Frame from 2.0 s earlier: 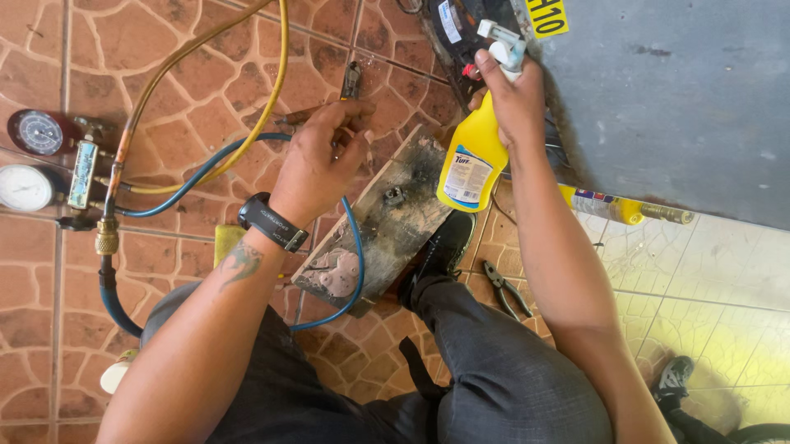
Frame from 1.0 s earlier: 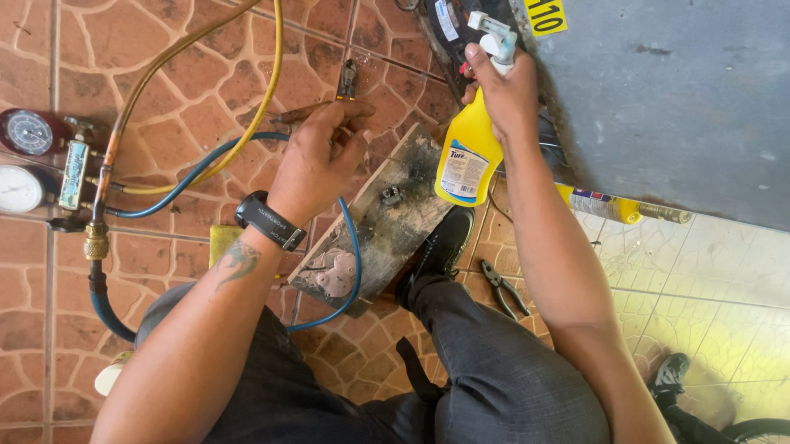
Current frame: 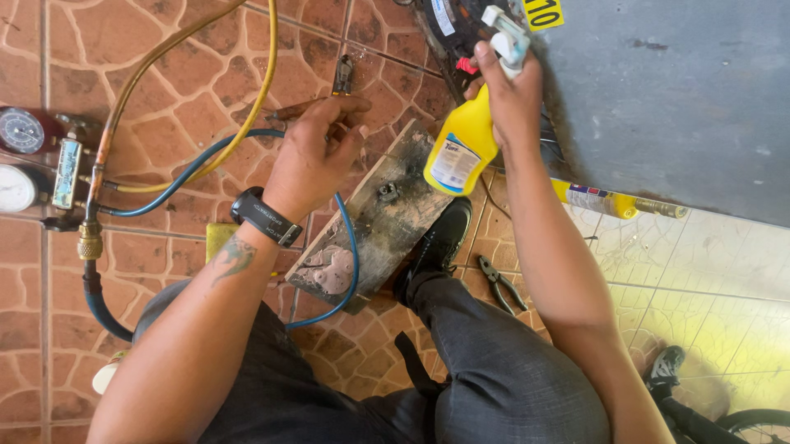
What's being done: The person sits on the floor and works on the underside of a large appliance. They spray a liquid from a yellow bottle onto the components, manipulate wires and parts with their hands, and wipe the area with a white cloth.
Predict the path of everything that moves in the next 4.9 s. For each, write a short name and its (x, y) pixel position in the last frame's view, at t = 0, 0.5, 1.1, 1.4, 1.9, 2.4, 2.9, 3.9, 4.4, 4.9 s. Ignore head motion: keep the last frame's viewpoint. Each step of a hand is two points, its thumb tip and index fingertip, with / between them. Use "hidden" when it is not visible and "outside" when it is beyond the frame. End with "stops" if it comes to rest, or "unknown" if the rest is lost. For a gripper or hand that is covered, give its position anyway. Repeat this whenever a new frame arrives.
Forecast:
yellow spray bottle: (469, 128) (479, 117) (471, 90) (448, 107) (398, 66) (358, 43) stops
left hand: (361, 132)/(363, 105) (359, 131)/(362, 107) (363, 133)/(364, 111) (380, 140)/(374, 128) outside outside outside outside stops
right hand: (481, 46)/(483, 42) (509, 56)/(511, 53) (487, 71)/(501, 50) (458, 90)/(475, 66) (415, 82)/(462, 32) (261, 163)/(244, 159) (34, 163)/(77, 168) (73, 175)/(68, 169) (88, 169)/(77, 162) (88, 170)/(78, 164)

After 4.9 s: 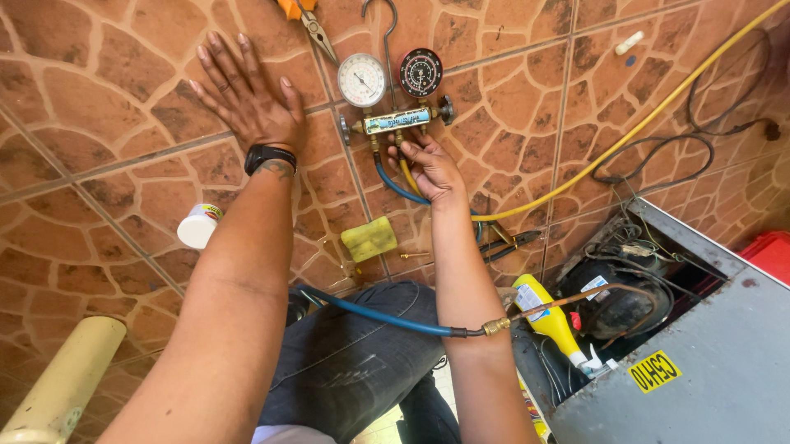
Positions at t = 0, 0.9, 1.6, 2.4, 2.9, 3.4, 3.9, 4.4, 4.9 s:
left hand: (284, 82)/(237, 33) (279, 83)/(229, 33) (261, 73)/(210, 26) (229, 68)/(189, 37) (239, 74)/(210, 49) unknown
right hand: (406, 147)/(403, 129) (441, 162)/(440, 149) outside outside outside outside outside outside outside

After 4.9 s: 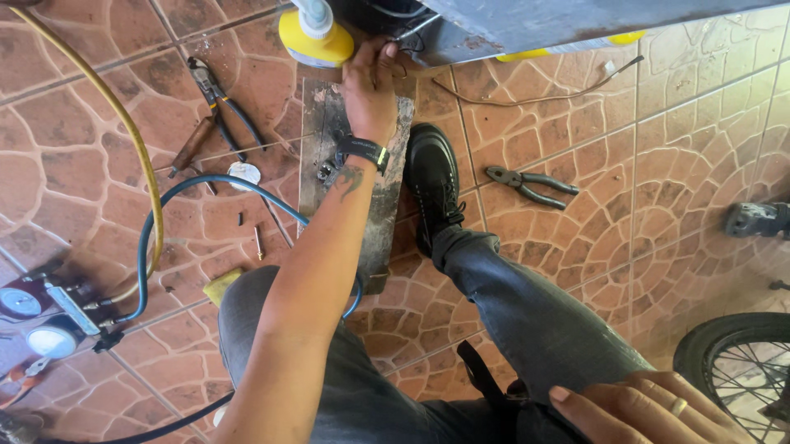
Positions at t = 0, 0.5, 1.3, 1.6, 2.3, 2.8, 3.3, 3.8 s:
left hand: (392, 46)/(393, 44) (379, 42)/(397, 43) (410, 53)/(403, 38) (406, 50)/(399, 47) (392, 57)/(389, 55) (366, 50)/(396, 60) (384, 63)/(390, 67) (396, 94)/(394, 91)
right hand: (594, 429)/(568, 386) (593, 426)/(572, 392) (601, 411)/(580, 376) (608, 405)/(584, 376) (606, 411)/(584, 387) (607, 415)/(585, 388) (607, 411)/(583, 382) (501, 165)/(493, 156)

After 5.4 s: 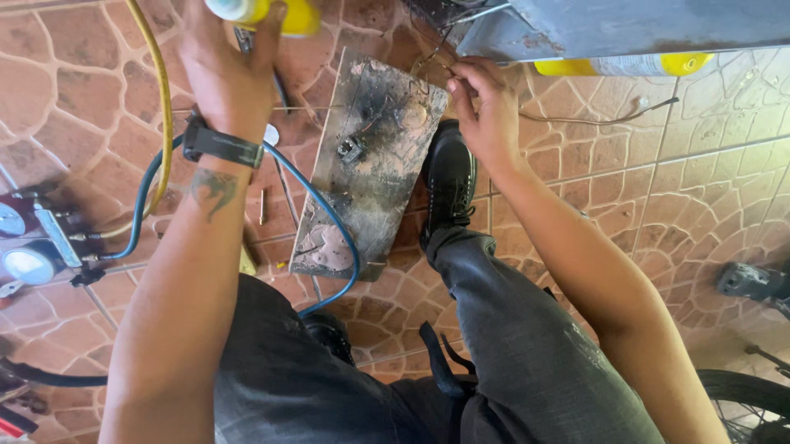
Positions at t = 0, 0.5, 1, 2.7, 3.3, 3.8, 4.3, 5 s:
yellow spray bottle: (269, 12) (285, 6) stops
thin bent copper tube: (432, 57) (425, 49) (426, 51) (432, 47) (444, 51) (447, 61) (450, 58) (448, 52)
left hand: (273, 16)/outside outside (296, 8)/outside unknown

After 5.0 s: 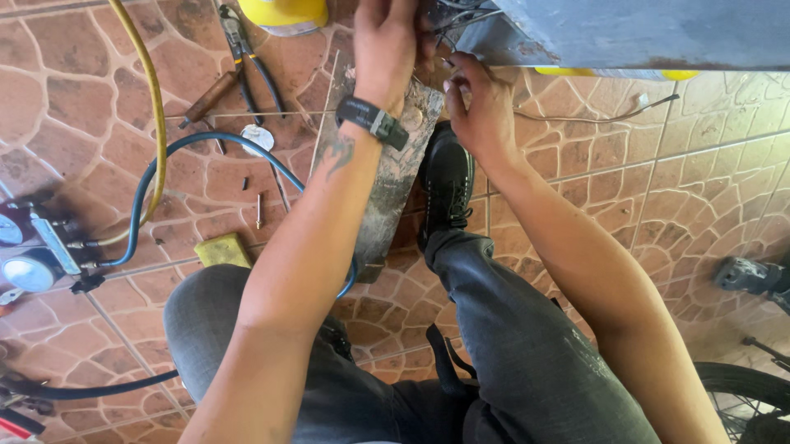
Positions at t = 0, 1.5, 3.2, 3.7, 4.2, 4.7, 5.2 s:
thin bent copper tube: (443, 54) (444, 87) hidden hidden hidden hidden hidden
left hand: outside/(415, 7) (445, 14)/outside unknown
right hand: (450, 84)/(452, 56) (448, 88)/(456, 65) (533, 267)/(525, 245) (489, 270)/(471, 235) (512, 321)/(513, 289) outside/(361, 409) (261, 226)/(269, 198)

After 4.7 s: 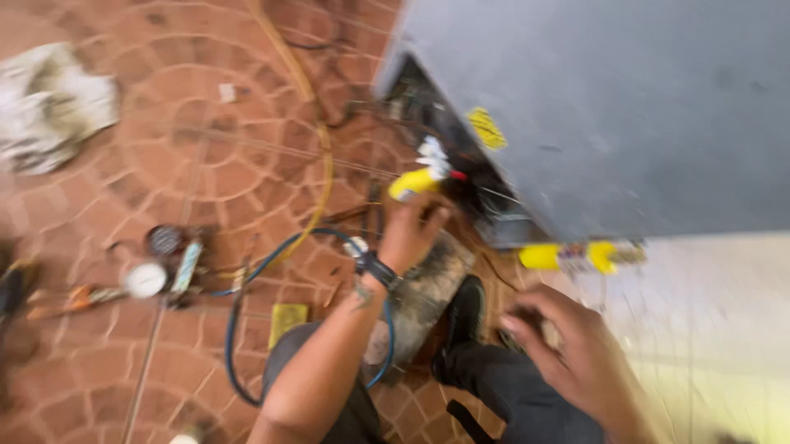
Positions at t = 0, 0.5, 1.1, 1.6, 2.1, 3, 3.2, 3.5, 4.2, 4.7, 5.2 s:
left hand: (447, 208)/(449, 199) (143, 285)/(140, 282) (191, 282)/(160, 267) (199, 279)/(169, 266) (202, 279)/(173, 265) (202, 279)/(173, 265) (204, 275)/(176, 262) (205, 263)/(177, 251) (197, 260)/(178, 256) (196, 259)/(174, 257) (188, 257)/(168, 254)
right hand: (509, 319)/(511, 309) (471, 244)/(477, 236) (412, 237)/(417, 229) (295, 254)/(295, 245) (373, 241)/(381, 237) (367, 234)/(375, 228) (359, 225)/(366, 218) (345, 217)/(351, 210) (356, 230)/(368, 229) (355, 230)/(367, 227) (359, 242)/(371, 239)

